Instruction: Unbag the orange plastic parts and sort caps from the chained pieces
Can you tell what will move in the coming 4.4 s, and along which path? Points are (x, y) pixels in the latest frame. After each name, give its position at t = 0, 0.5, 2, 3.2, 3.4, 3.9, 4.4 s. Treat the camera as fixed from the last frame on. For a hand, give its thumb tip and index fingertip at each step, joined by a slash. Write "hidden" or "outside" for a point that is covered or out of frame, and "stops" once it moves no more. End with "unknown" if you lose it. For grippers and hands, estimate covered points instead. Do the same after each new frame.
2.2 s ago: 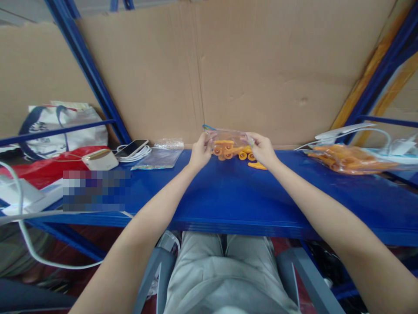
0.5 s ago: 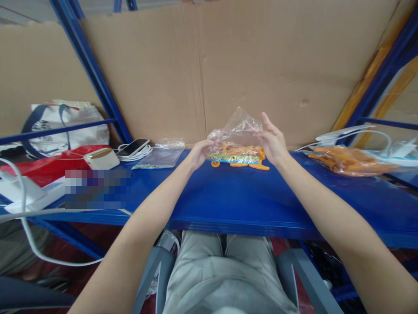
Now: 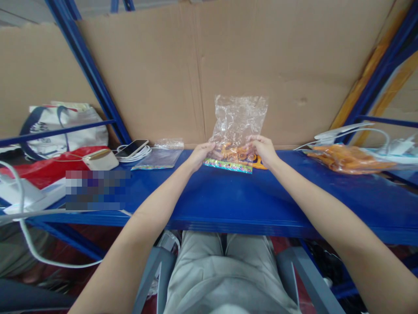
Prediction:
clear plastic bag with colorful header: (236, 135) (237, 139) (231, 151) (224, 163) (225, 162) (225, 161) (239, 144)
left hand: (220, 140)/(221, 148) (221, 150)/(224, 153) (217, 141)/(214, 149) (205, 143)/(207, 148) (204, 140)/(205, 146) (200, 139)/(201, 149) (213, 143)/(210, 136)
right hand: (248, 144)/(245, 138) (255, 127)/(254, 141) (245, 135)/(241, 137) (237, 143)/(242, 155) (237, 141)/(240, 153) (238, 142)/(240, 152) (257, 130)/(254, 141)

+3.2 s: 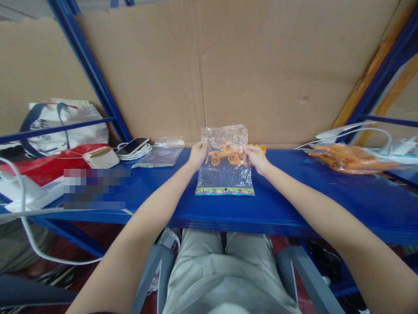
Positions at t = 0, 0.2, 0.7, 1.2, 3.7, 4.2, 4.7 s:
clear plastic bag with colorful header: (225, 161) (226, 161) (226, 160) (240, 143) (165, 147) (161, 151) (161, 151)
left hand: (206, 141)/(208, 146) (205, 138)/(206, 145) (201, 137)/(201, 147) (214, 142)/(210, 134) (176, 161)/(179, 158) unknown
right hand: (238, 141)/(243, 154) (238, 140)/(241, 152) (239, 141)/(241, 151) (258, 129)/(255, 140) (240, 164)/(235, 155) (240, 164)/(236, 159) (239, 164)/(232, 160)

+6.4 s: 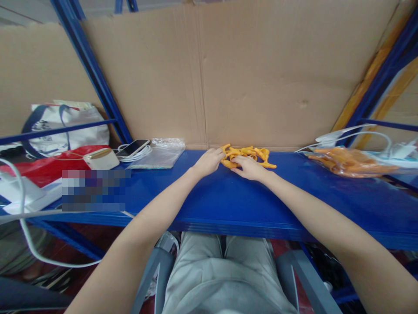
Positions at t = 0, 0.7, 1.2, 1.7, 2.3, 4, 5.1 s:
clear plastic bag with colorful header: (351, 160) (351, 160) (351, 160) (333, 148) (311, 134) (226, 141) (230, 148)
pile of orange plastic parts: (243, 155) (238, 156) (234, 161) stops
left hand: (221, 157)/(226, 159) (217, 161)/(218, 162) (217, 165)/(221, 160) (218, 164)/(223, 161) (218, 163)/(223, 161) (212, 146)/(214, 144) (217, 136)/(216, 145)
right hand: (231, 168)/(227, 164) (247, 147)/(246, 147) (317, 149)/(346, 144) unknown

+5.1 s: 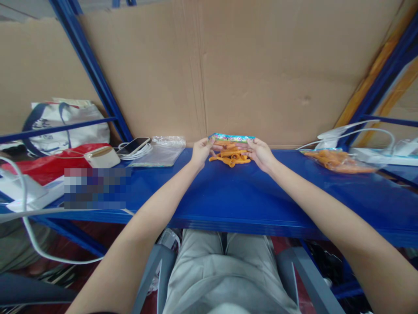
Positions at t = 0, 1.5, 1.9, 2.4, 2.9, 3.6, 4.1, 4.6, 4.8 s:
clear plastic bag with colorful header: (231, 146) (230, 148) (234, 149) (235, 150) (236, 147) (237, 148) (239, 144) (240, 134) (241, 131)
left hand: (217, 133)/(216, 143) (218, 138)/(218, 148) (226, 148)/(224, 146) (223, 144)/(222, 150) (224, 141)/(221, 142) (222, 143)/(219, 149) (222, 143)/(220, 141) (222, 139)/(222, 141) (224, 142)/(224, 140)
right hand: (243, 137)/(243, 141) (237, 150)/(239, 148) (244, 150)/(244, 144) (239, 148)/(244, 148) (242, 148)/(244, 146) (240, 149)/(238, 146) (247, 143)/(244, 144) (245, 133)/(244, 137) (249, 128)/(247, 133)

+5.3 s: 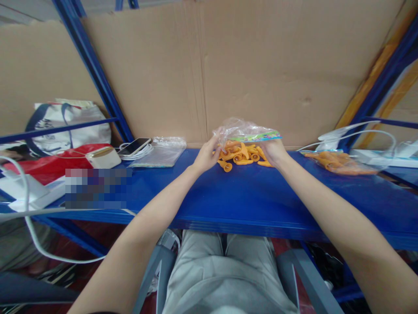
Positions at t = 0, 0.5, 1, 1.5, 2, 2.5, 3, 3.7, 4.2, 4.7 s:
clear plastic bag with colorful header: (246, 132) (236, 124) (227, 152) (230, 149) (236, 145) (243, 137) (242, 138) (232, 128) (224, 138) (236, 155)
left hand: (222, 148)/(225, 134) (212, 143)/(215, 147) (214, 145)/(209, 137) (212, 141)/(208, 134) (210, 132)/(209, 136) (226, 140)/(220, 153) (221, 135)/(216, 153) (212, 131)/(208, 147) (206, 129)/(204, 143) (220, 137)/(218, 148)
right hand: (249, 131)/(246, 129) (257, 125)/(256, 131) (245, 134)/(245, 141) (245, 142)/(250, 145) (256, 135)/(258, 141) (263, 132)/(266, 140) (263, 135)/(265, 141) (248, 136)/(251, 148) (244, 142)/(248, 154) (253, 132)/(256, 143)

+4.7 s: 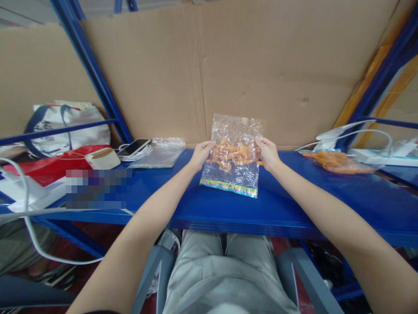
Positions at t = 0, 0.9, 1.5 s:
clear plastic bag with colorful header: (234, 155) (233, 161) (244, 147)
left hand: (219, 138)/(216, 148) (210, 134)/(206, 149) (230, 151)/(225, 136)
right hand: (252, 132)/(254, 143) (247, 138)/(249, 145) (262, 129)/(262, 141)

